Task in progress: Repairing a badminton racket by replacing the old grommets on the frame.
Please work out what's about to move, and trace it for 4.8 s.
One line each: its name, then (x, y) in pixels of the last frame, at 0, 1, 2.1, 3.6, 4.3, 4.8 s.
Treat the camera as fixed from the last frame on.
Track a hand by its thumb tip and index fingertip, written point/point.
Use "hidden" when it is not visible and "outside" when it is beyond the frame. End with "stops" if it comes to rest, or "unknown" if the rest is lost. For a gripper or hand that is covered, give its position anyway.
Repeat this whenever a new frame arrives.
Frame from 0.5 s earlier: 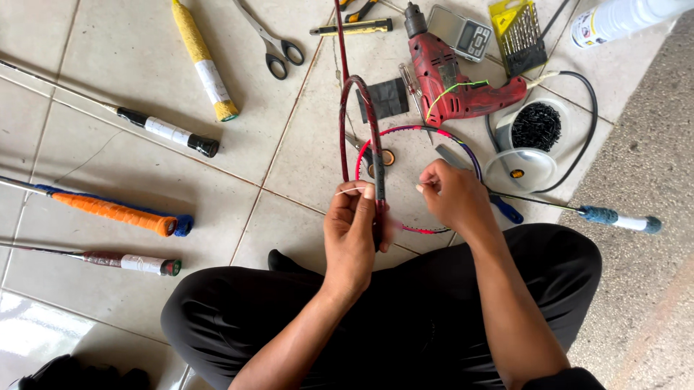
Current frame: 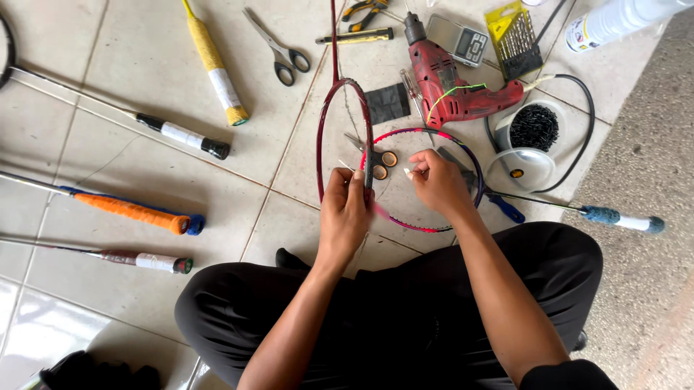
dark red badminton racket: (345, 139) (307, 130) stops
pink and navy badminton racket: (425, 180) (425, 180) (427, 178) (412, 191) (419, 195) (421, 194)
left hand: (357, 172)/(366, 182) (353, 152)/(354, 156) (376, 161)/(371, 145) (386, 179)/(354, 188) (391, 181)/(356, 189) (392, 182)/(356, 191)
right hand: (414, 176)/(412, 163) (416, 168)/(412, 163) (538, 132)/(540, 129) (450, 194)/(444, 190) (450, 198)/(443, 198) (444, 200)/(439, 192)

